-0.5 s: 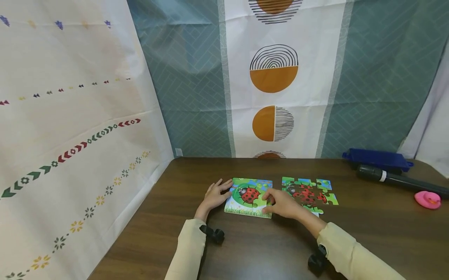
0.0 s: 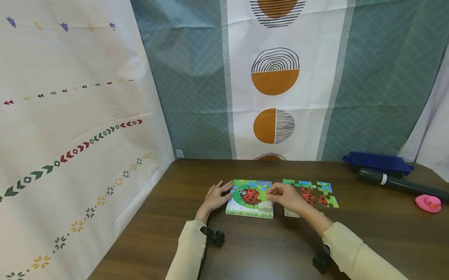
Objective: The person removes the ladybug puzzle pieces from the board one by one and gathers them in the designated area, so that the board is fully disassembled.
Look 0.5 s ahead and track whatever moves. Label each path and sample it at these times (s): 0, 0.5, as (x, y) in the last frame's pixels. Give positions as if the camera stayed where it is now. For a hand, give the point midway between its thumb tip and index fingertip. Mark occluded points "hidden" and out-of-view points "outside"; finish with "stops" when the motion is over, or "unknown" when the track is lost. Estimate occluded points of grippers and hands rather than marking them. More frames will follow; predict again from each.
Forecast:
green and white jigsaw piece: (265, 196) (307, 199)
right hand: (265, 197) (307, 195)

